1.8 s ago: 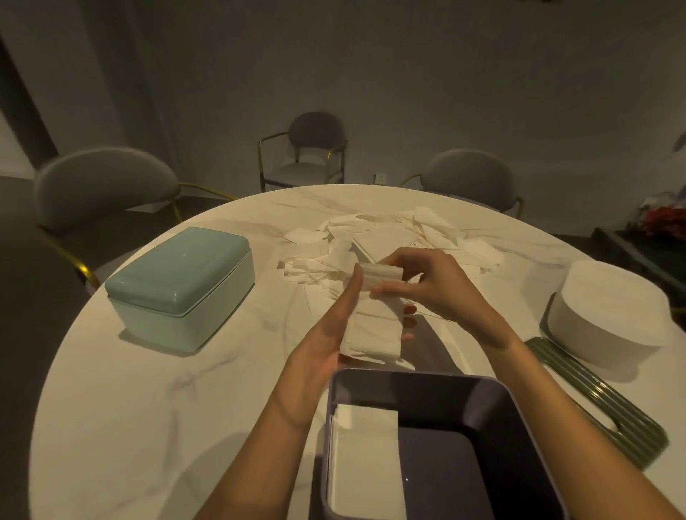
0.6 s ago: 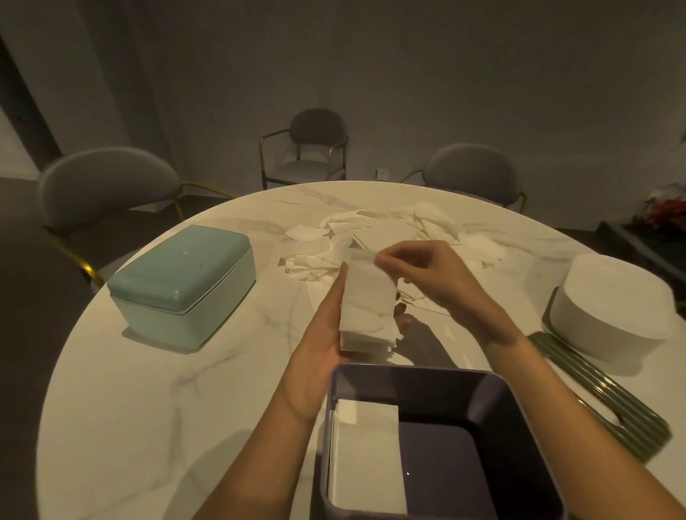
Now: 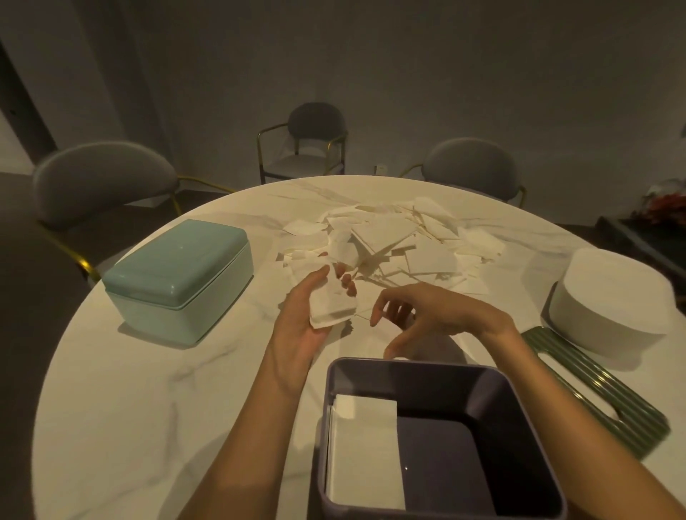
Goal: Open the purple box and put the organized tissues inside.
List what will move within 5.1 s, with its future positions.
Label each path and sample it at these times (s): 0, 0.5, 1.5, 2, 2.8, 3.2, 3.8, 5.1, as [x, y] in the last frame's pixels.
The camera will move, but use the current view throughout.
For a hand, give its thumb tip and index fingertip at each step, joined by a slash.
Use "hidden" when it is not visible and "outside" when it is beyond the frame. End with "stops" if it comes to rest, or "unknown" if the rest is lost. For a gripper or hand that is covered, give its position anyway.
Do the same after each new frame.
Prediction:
stack of white tissues: [331, 300] [365, 312] [317, 298] [359, 300] [377, 311] [380, 312] [372, 320] [392, 316]
left hand: [338, 271]/[347, 270] [356, 269]/[382, 277] [318, 271]/[329, 264] [345, 264]/[370, 275] [361, 266]/[386, 278] [362, 269]/[381, 281] [331, 269]/[356, 283] [379, 277]/[385, 285]
right hand: [379, 349]/[370, 318] [389, 290]/[377, 283] [372, 295]/[373, 290] [367, 271]/[374, 264] [377, 280]/[384, 259] [390, 280]/[392, 274] [370, 292]/[375, 269] [407, 314]/[407, 293]

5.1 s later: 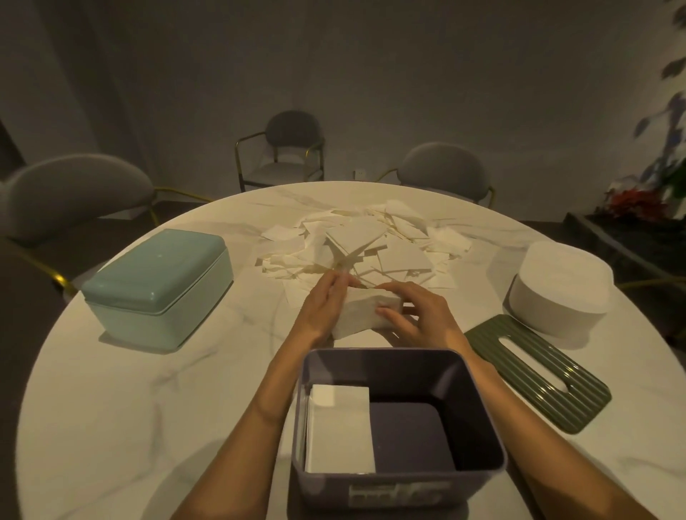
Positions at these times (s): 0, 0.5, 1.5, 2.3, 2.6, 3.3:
stack of white tissues: [364, 311] [368, 313] [426, 399] [417, 425] stops
left hand: [352, 276]/[358, 283] [358, 314]/[353, 294] [424, 410]/[385, 377] [398, 396]/[397, 398] [389, 330]/[385, 327] [326, 271]/[329, 270]
right hand: [379, 309]/[378, 289] [384, 320]/[384, 297] [414, 340]/[412, 320] [418, 390]/[410, 375] [403, 311]/[402, 297] [365, 250]/[349, 233]

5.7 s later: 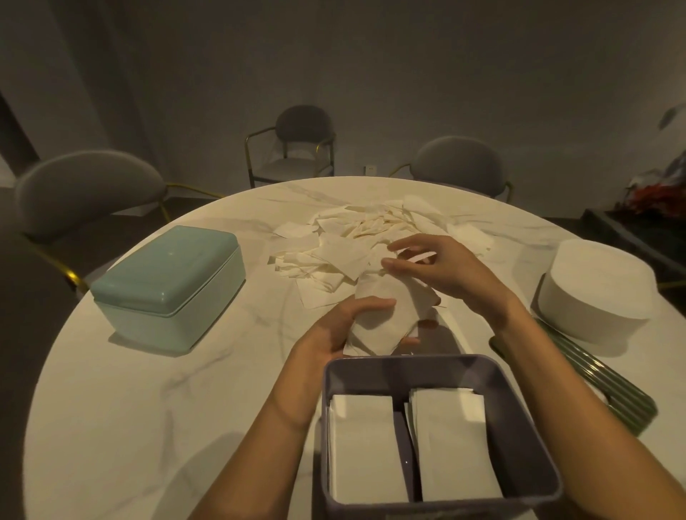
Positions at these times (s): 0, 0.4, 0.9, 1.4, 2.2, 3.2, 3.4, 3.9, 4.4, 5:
stack of white tissues: [388, 306] [395, 311] [397, 300] [382, 293] [373, 301] [374, 309] [373, 307] [370, 309] [371, 304] [367, 311]
left hand: [383, 303]/[389, 305] [406, 315]/[398, 298] [404, 313]/[398, 300] [353, 302]/[364, 308] [362, 267]/[385, 285] [337, 252]/[381, 274] [351, 253]/[388, 275] [348, 257]/[382, 283] [346, 258]/[391, 280] [351, 253]/[390, 279]
right hand: [384, 259]/[385, 248] [388, 270]/[385, 243] [396, 249]/[395, 225] [393, 247]/[385, 229] [382, 269]/[386, 252] [371, 279]/[369, 261] [373, 275]/[375, 255] [372, 271]/[376, 263] [389, 249]/[386, 243] [364, 290]/[363, 259]

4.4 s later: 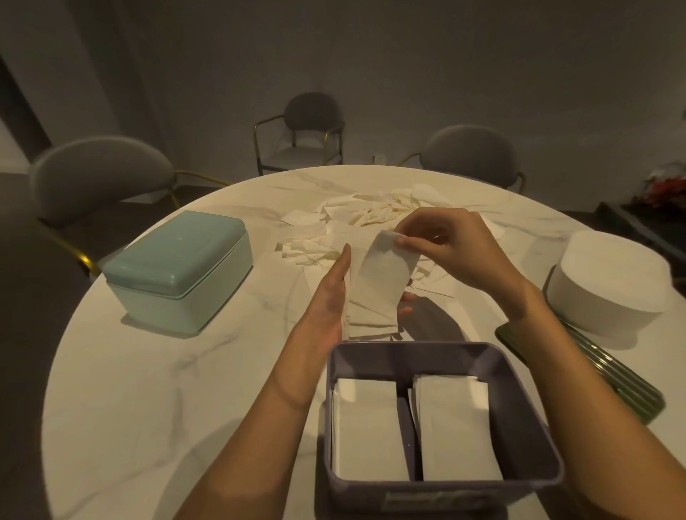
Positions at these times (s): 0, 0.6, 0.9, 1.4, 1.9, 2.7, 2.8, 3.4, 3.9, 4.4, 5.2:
stack of white tissues: [377, 292] [373, 298] [369, 277] [367, 281] [364, 285] [366, 288] [369, 285] [385, 313] [375, 409] [385, 410] [372, 425]
left hand: [353, 245]/[398, 268] [358, 240]/[397, 267] [363, 277]/[352, 266] [339, 242]/[351, 249] [338, 246]/[341, 245] [363, 285]/[358, 271] [367, 283]/[361, 268] [379, 303]/[364, 268] [369, 393]/[350, 367] [384, 408]/[385, 375] [363, 269]/[363, 274]
right hand: [396, 236]/[394, 230] [370, 277]/[370, 246] [387, 277]/[384, 266] [371, 294]/[375, 238] [373, 277]/[368, 244] [387, 285]/[379, 262] [395, 280]/[385, 258] [398, 275]/[394, 275] [384, 396]/[392, 404] [389, 413]/[405, 412] [391, 275]/[391, 262]

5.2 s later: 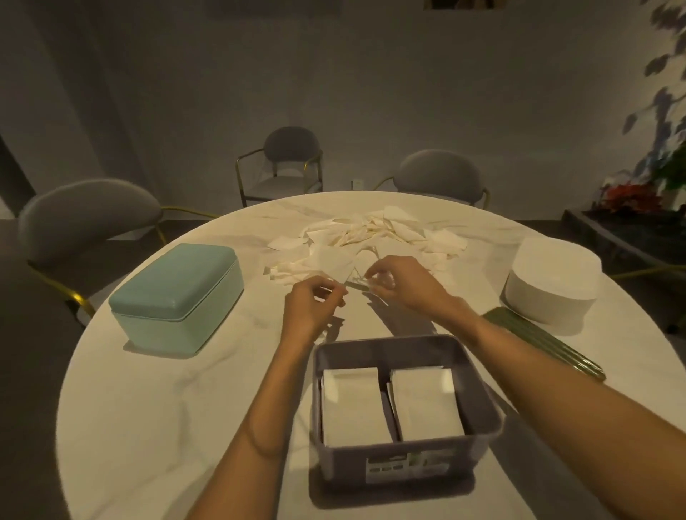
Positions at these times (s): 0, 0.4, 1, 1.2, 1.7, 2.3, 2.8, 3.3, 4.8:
bunch of white tissues: hidden [379, 265] [382, 255] [369, 247] [358, 295] [352, 292] [359, 296] stops
left hand: [343, 283]/[343, 287] [336, 276]/[341, 284] [327, 269]/[335, 279] [314, 261]/[330, 275] [325, 256]/[370, 273] [310, 254]/[348, 261] [331, 261]/[361, 267] [331, 263]/[362, 274] [341, 262]/[365, 276]
right hand: [369, 287]/[368, 276] [370, 279]/[370, 265] [389, 227]/[394, 221] [384, 223]/[386, 219] [357, 250]/[361, 251] [371, 259]/[375, 254] [352, 250]/[346, 246] [343, 270]/[343, 256] [349, 256]/[350, 250]

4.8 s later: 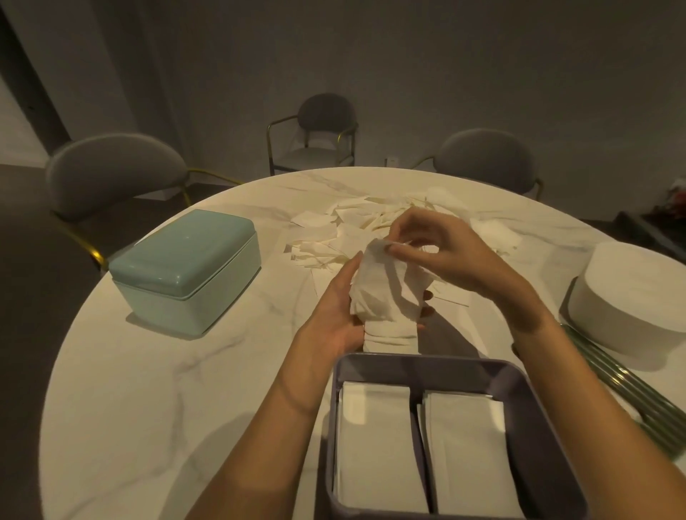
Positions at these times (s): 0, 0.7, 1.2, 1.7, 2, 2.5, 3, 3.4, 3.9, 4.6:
bunch of white tissues: [390, 295] [399, 296] [398, 283] [390, 280] [389, 307] [406, 305] [397, 286] [382, 298] [397, 292] [397, 294]
left hand: [375, 250]/[399, 268] [378, 295]/[381, 290] unknown
right hand: [386, 244]/[388, 237] [399, 242]/[398, 241] [398, 233]/[402, 224] [399, 249]/[391, 206] [387, 287]/[372, 237] [400, 245]/[394, 242] [399, 216]/[392, 218] [381, 279]/[387, 249] [416, 297]/[418, 278] [402, 299]/[414, 254]

